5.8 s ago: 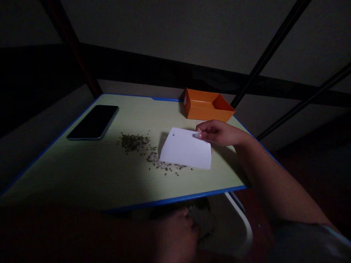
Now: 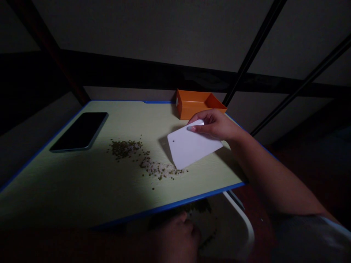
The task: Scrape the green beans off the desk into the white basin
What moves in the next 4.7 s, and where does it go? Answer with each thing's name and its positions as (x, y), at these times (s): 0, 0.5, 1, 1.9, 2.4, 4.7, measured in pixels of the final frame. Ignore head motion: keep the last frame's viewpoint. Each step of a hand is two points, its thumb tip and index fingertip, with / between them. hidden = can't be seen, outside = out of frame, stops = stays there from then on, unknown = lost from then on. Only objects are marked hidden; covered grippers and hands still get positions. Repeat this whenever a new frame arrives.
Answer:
white plastic scraper: (193, 145) (194, 143) (194, 151) (197, 150) (195, 152) (199, 148)
right hand: (188, 132)/(189, 128) (190, 129)/(190, 127) (190, 136)/(188, 133) (192, 135)/(190, 133) (191, 137)/(188, 134) (195, 135)/(193, 131)

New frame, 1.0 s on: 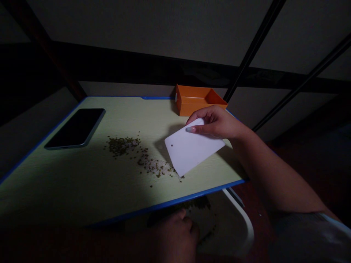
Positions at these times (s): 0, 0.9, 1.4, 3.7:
left hand: (198, 247)/(194, 237) (197, 250)/(192, 238) (195, 250)/(193, 236) (206, 257)/(200, 247)

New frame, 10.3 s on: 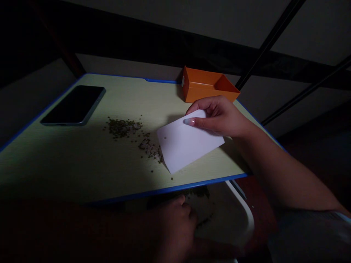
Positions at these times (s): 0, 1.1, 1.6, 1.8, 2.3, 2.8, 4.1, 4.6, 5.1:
white plastic scraper: (189, 142) (187, 149) (196, 136) (203, 117) (207, 124) (203, 127) (203, 144) (206, 155) (208, 159)
right hand: (187, 124)/(186, 122) (184, 134)/(185, 128) (194, 120)/(196, 116) (201, 104)/(204, 101) (204, 107)/(205, 106) (201, 110)/(200, 109) (205, 131)/(212, 124) (211, 145)/(218, 134) (214, 151)/(218, 144)

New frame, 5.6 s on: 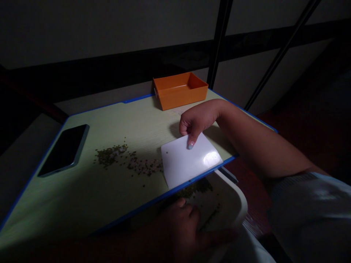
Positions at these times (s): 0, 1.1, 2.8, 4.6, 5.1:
white plastic scraper: (190, 160) (193, 138) (185, 143) (183, 158) (183, 152)
left hand: (204, 251)/(237, 234) (216, 256)/(238, 233) (205, 224)/(200, 224) (197, 227)/(198, 232) (194, 231)/(195, 227)
right hand: (190, 152)/(195, 143) (185, 127)/(192, 127) (176, 131)/(186, 132) (176, 144)/(183, 143) (176, 141)/(183, 140)

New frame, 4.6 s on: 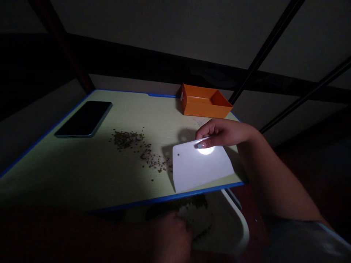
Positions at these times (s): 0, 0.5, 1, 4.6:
white plastic scraper: (201, 165) (202, 160) (203, 161) (206, 160)
left hand: (188, 240)/(185, 246) (184, 243)/(184, 239) (194, 248)/(194, 242) (188, 240)/(187, 243)
right hand: (200, 150)/(203, 151) (200, 147)/(203, 149) (200, 148)/(204, 148) (206, 148)/(218, 143)

